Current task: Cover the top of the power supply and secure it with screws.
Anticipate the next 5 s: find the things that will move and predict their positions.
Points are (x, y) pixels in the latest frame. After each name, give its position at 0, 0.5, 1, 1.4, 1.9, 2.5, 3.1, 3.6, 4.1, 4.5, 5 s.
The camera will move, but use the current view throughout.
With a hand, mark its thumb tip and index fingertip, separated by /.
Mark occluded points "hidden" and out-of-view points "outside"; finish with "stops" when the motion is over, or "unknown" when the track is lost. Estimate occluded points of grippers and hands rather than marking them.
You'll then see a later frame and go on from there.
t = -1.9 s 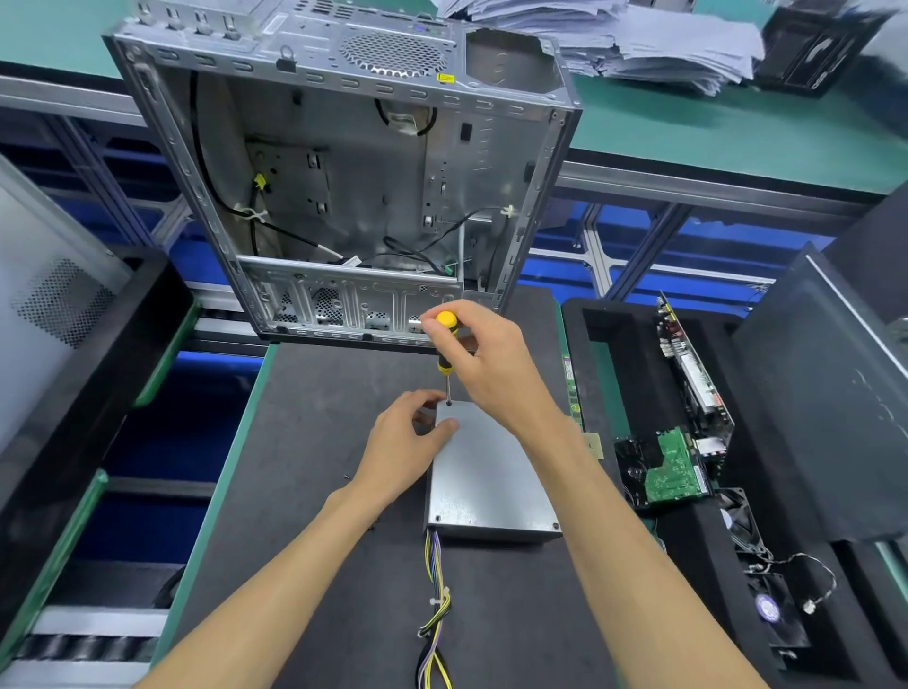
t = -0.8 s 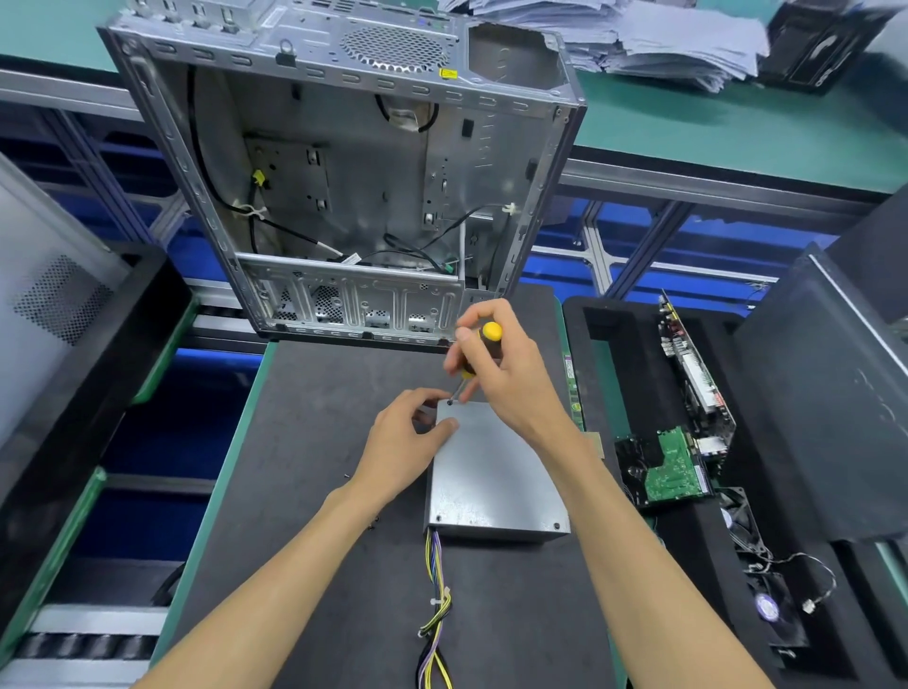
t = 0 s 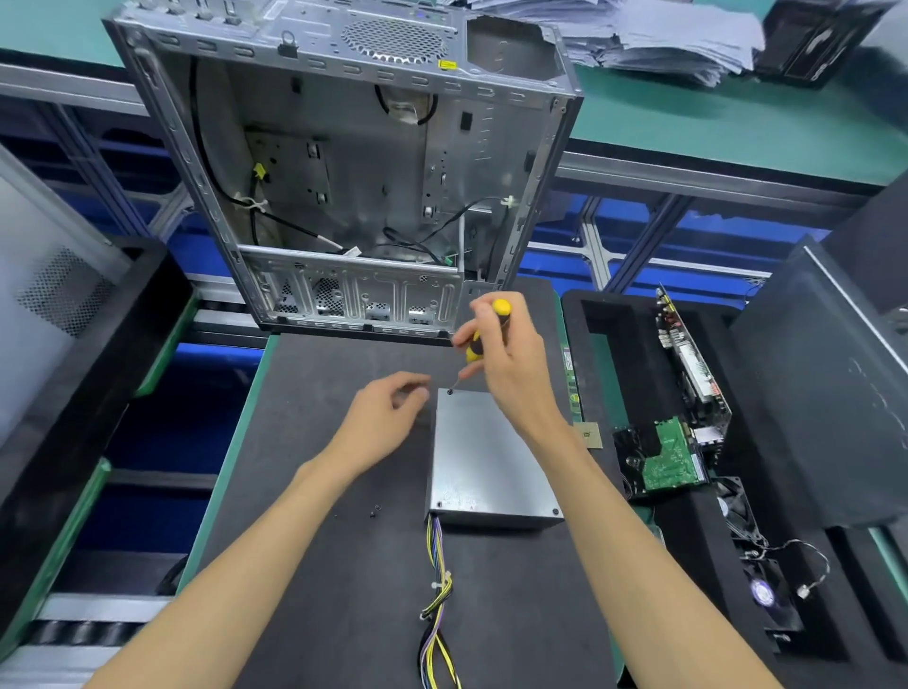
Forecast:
yellow and black screwdriver: (480, 344) (498, 425) (509, 451) (590, 464) (780, 599) (744, 594) (748, 582) (733, 525) (679, 508) (596, 487) (555, 470)
left hand: (420, 392)/(430, 383) (338, 472)/(348, 461) (348, 489)/(360, 490) (456, 421)/(466, 428) (672, 561)/(683, 567) (652, 555)/(656, 555) (664, 546)/(672, 554) (704, 527)/(701, 529) (666, 531)/(674, 536) (550, 483)/(550, 495) (490, 491)/(484, 441)
right hand: (478, 309)/(472, 312) (513, 361)/(486, 373) (523, 381)/(494, 394) (590, 411)/(588, 417) (776, 543)/(769, 539) (739, 542)/(730, 535) (756, 534)/(762, 549) (774, 507)/(780, 520) (712, 483)/(724, 505) (641, 472)/(640, 487) (604, 447)/(595, 463)

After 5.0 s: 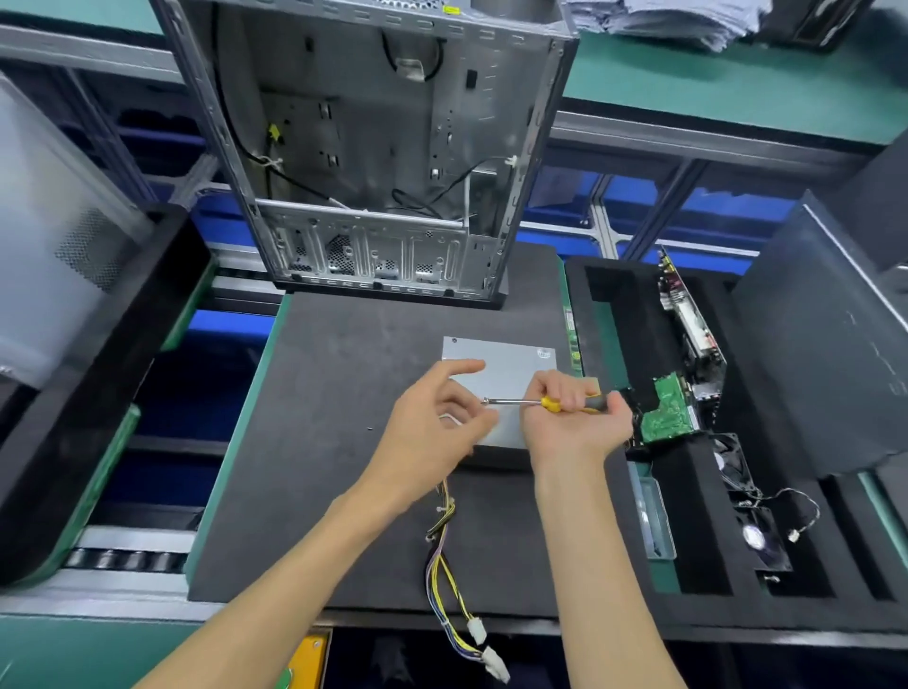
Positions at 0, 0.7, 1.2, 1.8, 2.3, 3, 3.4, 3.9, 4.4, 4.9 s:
yellow and black screwdriver: (552, 403) (492, 382) (488, 385) (678, 412) (800, 497) (772, 489) stops
small dark screw: (484, 401) (445, 433) (441, 435) (594, 424) (669, 461) hidden hidden hidden hidden hidden
left hand: (490, 414)/(484, 370) (433, 437)/(434, 424) (430, 438)/(433, 423) (581, 435)/(600, 424) (656, 458)/(672, 463) (632, 465)/(632, 469) (627, 478)/(638, 484) (633, 488)/(639, 490) (676, 489)/(654, 495) (712, 482)/(716, 481)
right hand: (599, 382)/(589, 393) (523, 328)/(504, 370) (516, 330)/(496, 371) (754, 382)/(727, 404) (866, 487)/(846, 497) (811, 462)/(798, 479) (810, 459)/(800, 475) (808, 462)/(797, 478) (814, 469)/(810, 484) (822, 482)/(823, 491)

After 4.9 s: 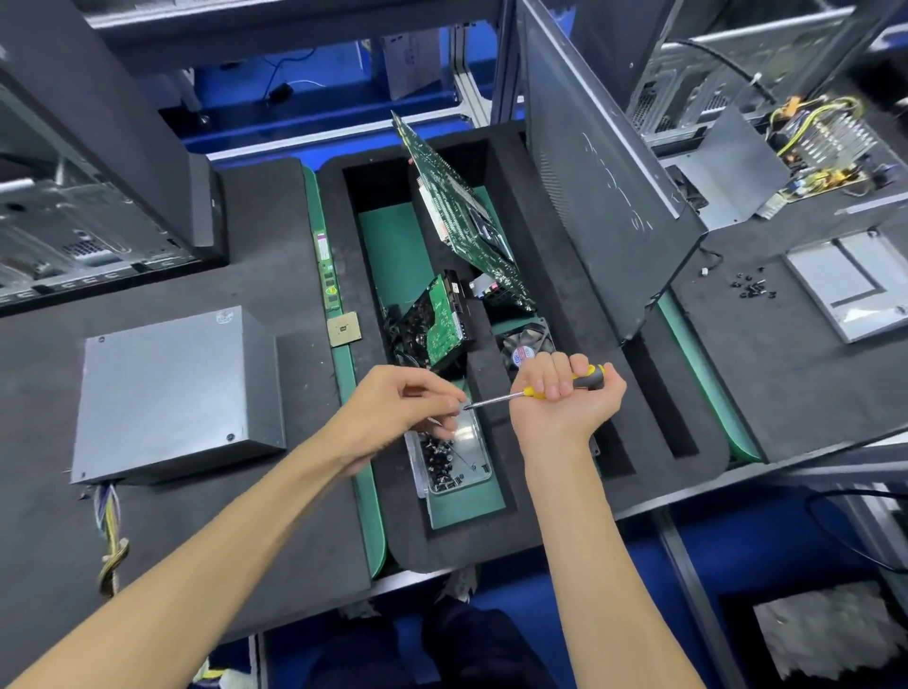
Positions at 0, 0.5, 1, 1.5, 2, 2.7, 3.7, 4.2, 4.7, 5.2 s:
yellow and black screwdriver: (536, 391) (421, 363) (239, 393) (170, 401) (142, 402) outside outside outside outside outside
small dark screw: (464, 408) (325, 385) (115, 438) (19, 458) (53, 449) outside outside outside outside outside
left hand: (454, 406)/(461, 403) (314, 394)/(320, 386) (112, 450)/(111, 444) (27, 468)/(6, 464) outside (80, 480)/(83, 475) stops
right hand: (592, 359)/(578, 375) (492, 326)/(469, 350) (312, 337)/(267, 372) (234, 352)/(189, 386) (201, 340)/(167, 380) outside outside outside outside outside

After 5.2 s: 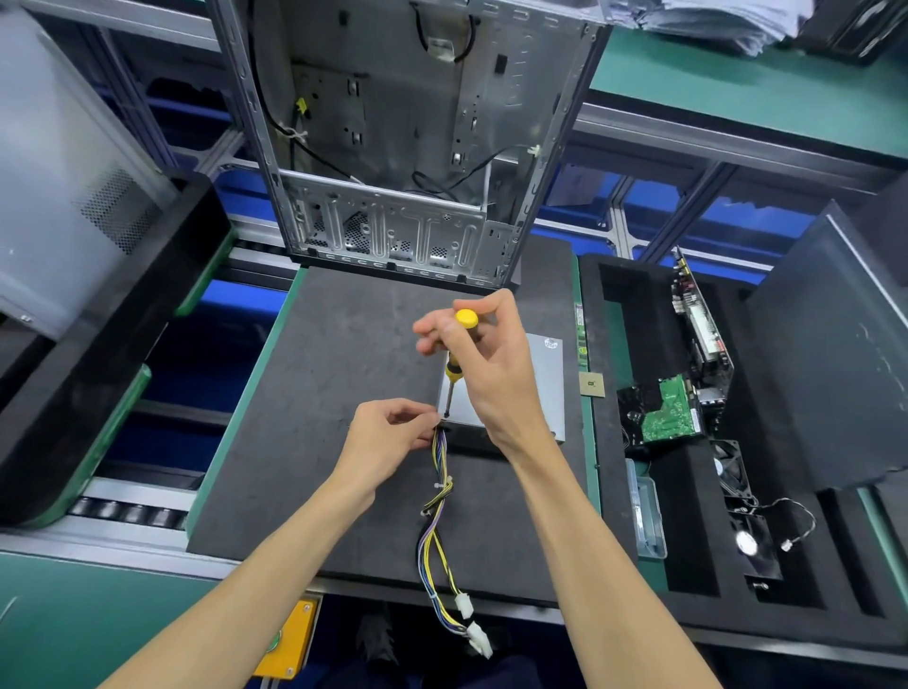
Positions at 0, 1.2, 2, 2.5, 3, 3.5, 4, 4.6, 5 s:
left hand: (432, 418)/(437, 416) (437, 426)/(441, 401) (437, 426)/(444, 391) (436, 427)/(442, 387) (438, 427)/(447, 379) (437, 427)/(443, 388) (435, 425)/(441, 390) (436, 426)/(442, 381) (410, 373)/(430, 352)
right hand: (444, 319)/(454, 316) (457, 307)/(436, 310) (478, 308)/(447, 312) (466, 313)/(431, 299) (477, 313)/(451, 311) (436, 328)/(473, 335) (455, 308)/(410, 315) (460, 336)/(434, 315) (458, 366)/(435, 361)

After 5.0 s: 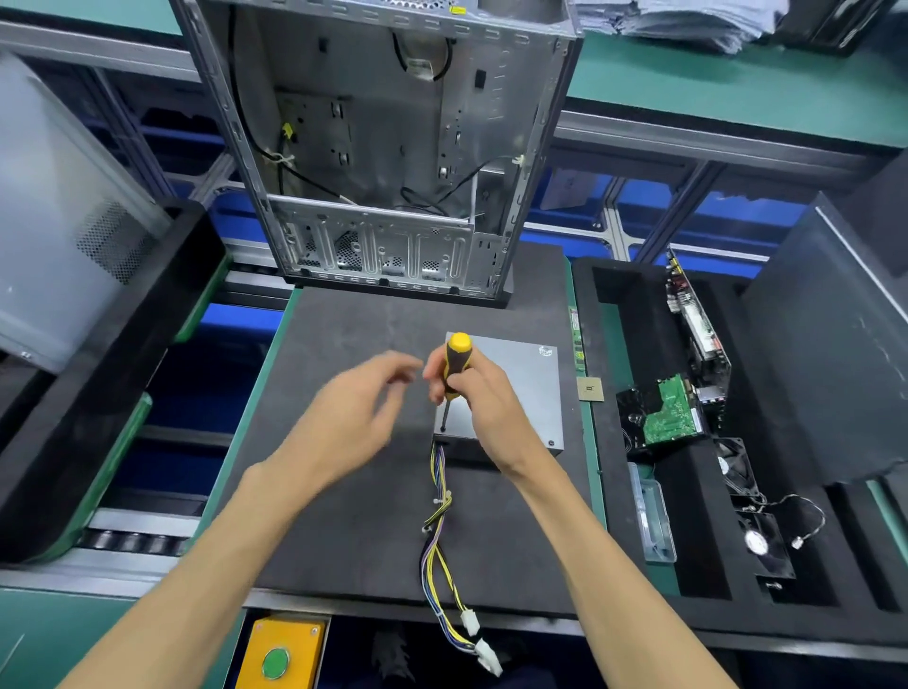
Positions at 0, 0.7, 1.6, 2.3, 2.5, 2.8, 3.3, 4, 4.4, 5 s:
yellow and black screwdriver: (453, 382) (484, 379) (453, 394) (451, 398) (451, 399) hidden hidden hidden hidden hidden
left hand: (404, 390)/(422, 368) (495, 377)/(499, 369) (461, 356)/(436, 356) (464, 388)/(475, 376) (460, 358)/(447, 357) (473, 375)/(461, 362) (473, 367)/(446, 357) (458, 378)/(476, 369) (456, 363)/(455, 366) (457, 368)/(456, 367)
right hand: (450, 382)/(426, 378) (437, 435)/(428, 406) stops

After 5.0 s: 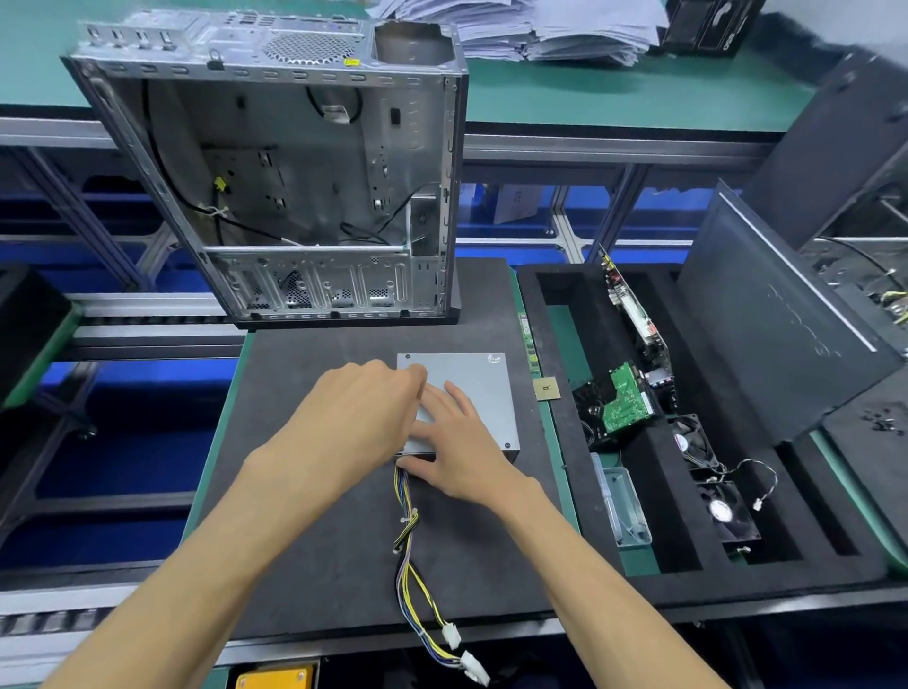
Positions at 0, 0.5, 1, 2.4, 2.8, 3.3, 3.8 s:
yellow and black screwdriver: hidden (409, 405) (407, 409) (597, 511) (587, 494) (592, 502) (591, 493)
left hand: (400, 388)/(399, 386) (416, 362)/(398, 371) (382, 451)/(402, 452) (531, 510)/(543, 519) (527, 506)/(541, 516) (469, 435)/(477, 434) (405, 438)/(402, 437)
right hand: (396, 457)/(384, 426) (370, 418)/(386, 432) (386, 376)/(402, 422) (589, 502)/(601, 496) (576, 482)/(594, 491) (586, 469)/(604, 488) (510, 444)/(511, 446)

